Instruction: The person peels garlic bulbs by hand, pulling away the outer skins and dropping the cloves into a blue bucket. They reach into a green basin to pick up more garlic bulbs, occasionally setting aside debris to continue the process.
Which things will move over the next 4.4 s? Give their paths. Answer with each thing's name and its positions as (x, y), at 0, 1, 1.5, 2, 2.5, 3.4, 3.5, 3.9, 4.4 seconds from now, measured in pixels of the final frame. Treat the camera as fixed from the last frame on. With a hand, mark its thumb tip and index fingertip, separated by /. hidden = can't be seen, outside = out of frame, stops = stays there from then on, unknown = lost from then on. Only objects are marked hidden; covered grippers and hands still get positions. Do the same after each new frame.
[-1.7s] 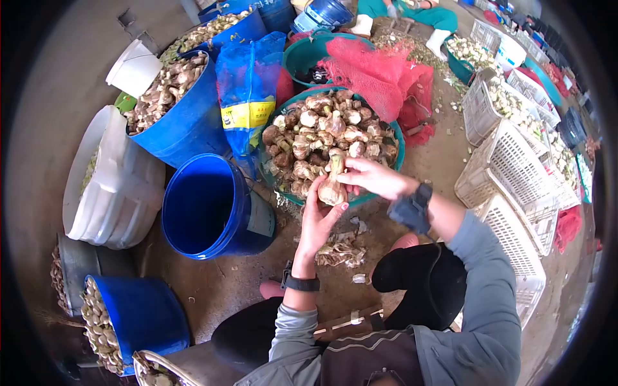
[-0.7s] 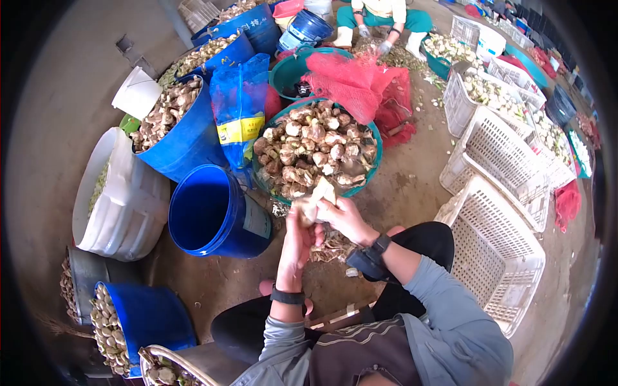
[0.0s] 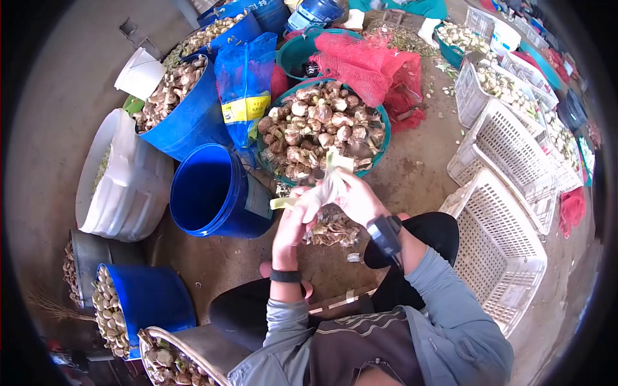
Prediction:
garlic bulb: (307, 204) (222, 182) (220, 189) hidden hidden hidden hidden hidden hidden
garlic bulb: hidden hidden (313, 167) (311, 188) (306, 195) (297, 199) (299, 197) (305, 201) (226, 180)
left hand: (303, 199)/(311, 189) (219, 175)/(207, 170) (320, 181)/(308, 155) (322, 201)/(298, 176) (315, 202)/(297, 178) (302, 194)/(294, 190) (303, 195)/(298, 190) (290, 195)/(299, 187) (215, 178)/(215, 171)
right hand: (339, 170)/(324, 170) (347, 168)/(348, 170) (324, 154)/(322, 154) (316, 180)/(323, 181) (326, 178)/(319, 184) (314, 192)/(307, 187) (327, 180)/(317, 181) (335, 163)/(334, 177) (326, 196)/(323, 196)

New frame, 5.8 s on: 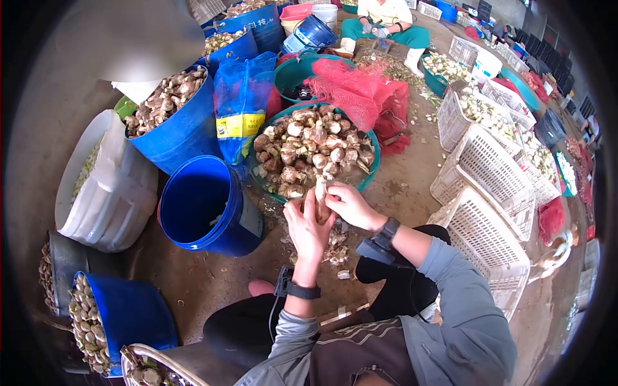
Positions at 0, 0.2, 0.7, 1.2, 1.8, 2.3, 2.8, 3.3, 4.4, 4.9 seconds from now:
garlic bulb: (322, 206) (320, 209) (315, 217) (301, 214) (299, 219) (296, 213) (304, 211) (299, 212) (280, 220) (284, 225)
left hand: (331, 217)/(310, 190) (336, 221)/(314, 194) (334, 224)/(315, 187) (306, 203)/(292, 190) (299, 200)/(304, 196) (313, 202)/(294, 197) (293, 206)/(297, 198) (292, 204)/(287, 192) (273, 201)/(282, 190) (284, 199)/(293, 193)
right hand: (324, 200)/(330, 202) (324, 206)/(331, 208) (328, 208)/(327, 210) (322, 200)/(317, 206) (325, 204)/(319, 210) (326, 205)/(320, 195) (344, 179)/(336, 189) (322, 203)/(325, 198) (327, 208)/(321, 201) (326, 231)/(326, 229)

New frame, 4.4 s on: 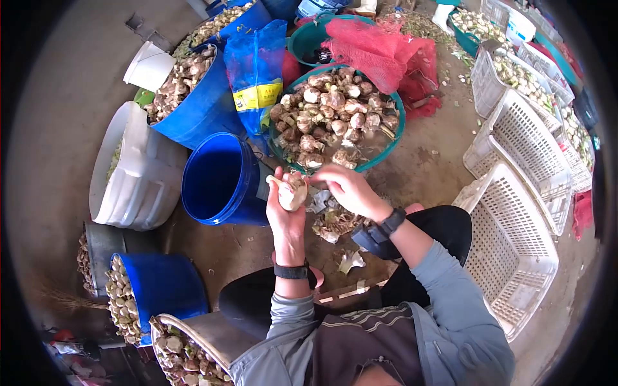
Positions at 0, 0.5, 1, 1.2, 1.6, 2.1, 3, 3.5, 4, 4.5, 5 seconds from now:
garlic bulb: (292, 194) (294, 200) (300, 196) (304, 197) (252, 177) (233, 173) hidden hidden hidden hidden hidden
garlic bulb: (345, 158) (345, 158) (345, 158) (345, 158) (345, 158) (325, 155) (304, 193) (291, 195) (307, 196) (308, 198) (316, 200)
left hand: (269, 180)/(280, 168) (283, 177)/(293, 169) (285, 181)/(296, 173) (285, 176)/(293, 168) (238, 164)/(232, 158) (307, 176)/(306, 173) (324, 199)/(298, 176) (303, 204)/(291, 177) (317, 199)/(303, 179) (317, 213)/(303, 183) (326, 210)/(314, 186)
right hand: (328, 185)/(321, 179) (322, 213)/(323, 210) (321, 189)/(317, 182) (320, 191)/(320, 188) (317, 211)/(317, 208) (334, 162)/(337, 157) (323, 181)/(322, 178) (313, 189)/(308, 182) (321, 189)/(322, 187) (320, 186)/(321, 183) (328, 167)/(327, 169)

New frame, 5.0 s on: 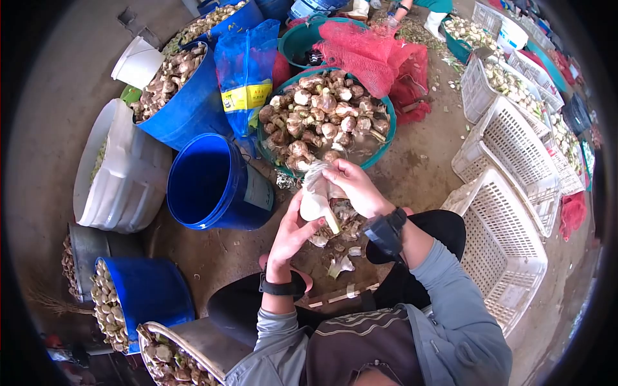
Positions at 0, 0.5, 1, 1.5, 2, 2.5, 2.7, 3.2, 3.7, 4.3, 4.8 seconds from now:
garlic bulb: (314, 206) (198, 173) hidden hidden hidden hidden hidden hidden hidden hidden hidden
garlic bulb: (332, 156) (330, 160) (316, 151) (314, 195) (311, 196) (299, 192) (302, 190) (299, 181) (304, 192) (307, 197) (277, 202)
left hand: (322, 215)/(309, 190) (218, 183)/(200, 166) (305, 170)/(280, 149) (326, 213)/(301, 183) (331, 212)/(308, 188) (310, 207)/(304, 178) (293, 197)/(313, 180) (293, 185)/(308, 175) (291, 186)/(298, 181) (290, 191)/(296, 180) (258, 194)/(268, 182)
right hand: (324, 171)/(323, 174) (337, 173)/(337, 170) (306, 137)/(303, 137) (320, 184)/(318, 184) (322, 190)/(322, 183) (318, 183)/(316, 193) (323, 180)/(318, 189) (318, 183)/(313, 182) (319, 180)/(309, 177) (329, 172)/(320, 169) (298, 196)/(294, 180)

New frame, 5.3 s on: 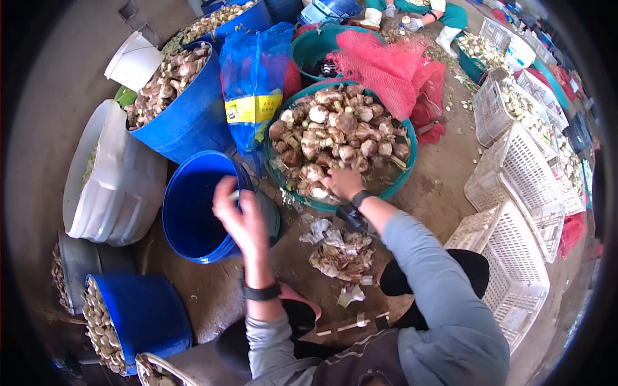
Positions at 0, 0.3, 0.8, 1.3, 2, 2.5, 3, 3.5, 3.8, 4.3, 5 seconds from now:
garlic bulb: (317, 188) (333, 193) (311, 216) (350, 255) (335, 251) (352, 237) (358, 261) (301, 243) (292, 235) hidden hidden
garlic bulb: hidden hidden hidden hidden hidden hidden hidden (356, 208) (356, 208) (342, 194) (354, 250)
left hand: (246, 194)/(229, 183) (295, 209)/(290, 196) (329, 225)/(298, 202) (360, 260)/(342, 236) (308, 237)/(345, 232) (340, 238)/(331, 225) (359, 262)/(353, 232) (287, 238)/(298, 223) (267, 232)/(274, 220) (318, 209)/(304, 191) (370, 266)/(335, 234)
right hand: (331, 182)/(334, 180) (341, 184)/(342, 178) (318, 206)/(316, 207) (366, 236)/(362, 242) (368, 236)/(357, 238) (371, 240)/(368, 229) (390, 207)/(376, 210) (392, 216)/(385, 219) (321, 244)/(318, 236) (338, 184)/(338, 188) (365, 240)/(369, 244)

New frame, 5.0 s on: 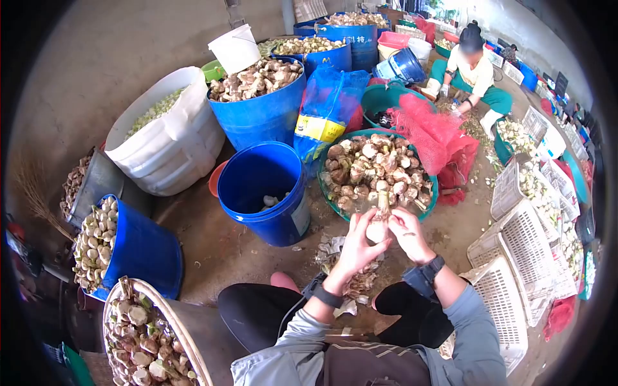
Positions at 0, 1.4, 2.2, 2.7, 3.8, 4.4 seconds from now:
garlic bulb: (379, 228) (372, 228) (379, 238) (349, 224) (490, 266) (472, 284)
left hand: (387, 239)/(372, 208) (361, 218)/(360, 211) (380, 234)/(376, 222) (336, 212)/(349, 210) (348, 196)/(353, 193) (340, 209)/(334, 200)
right hand: (388, 220)/(390, 225) (389, 228)/(380, 225) (400, 212)/(390, 213) (423, 202)/(417, 203) (497, 281)/(495, 254) (359, 181)/(357, 179)

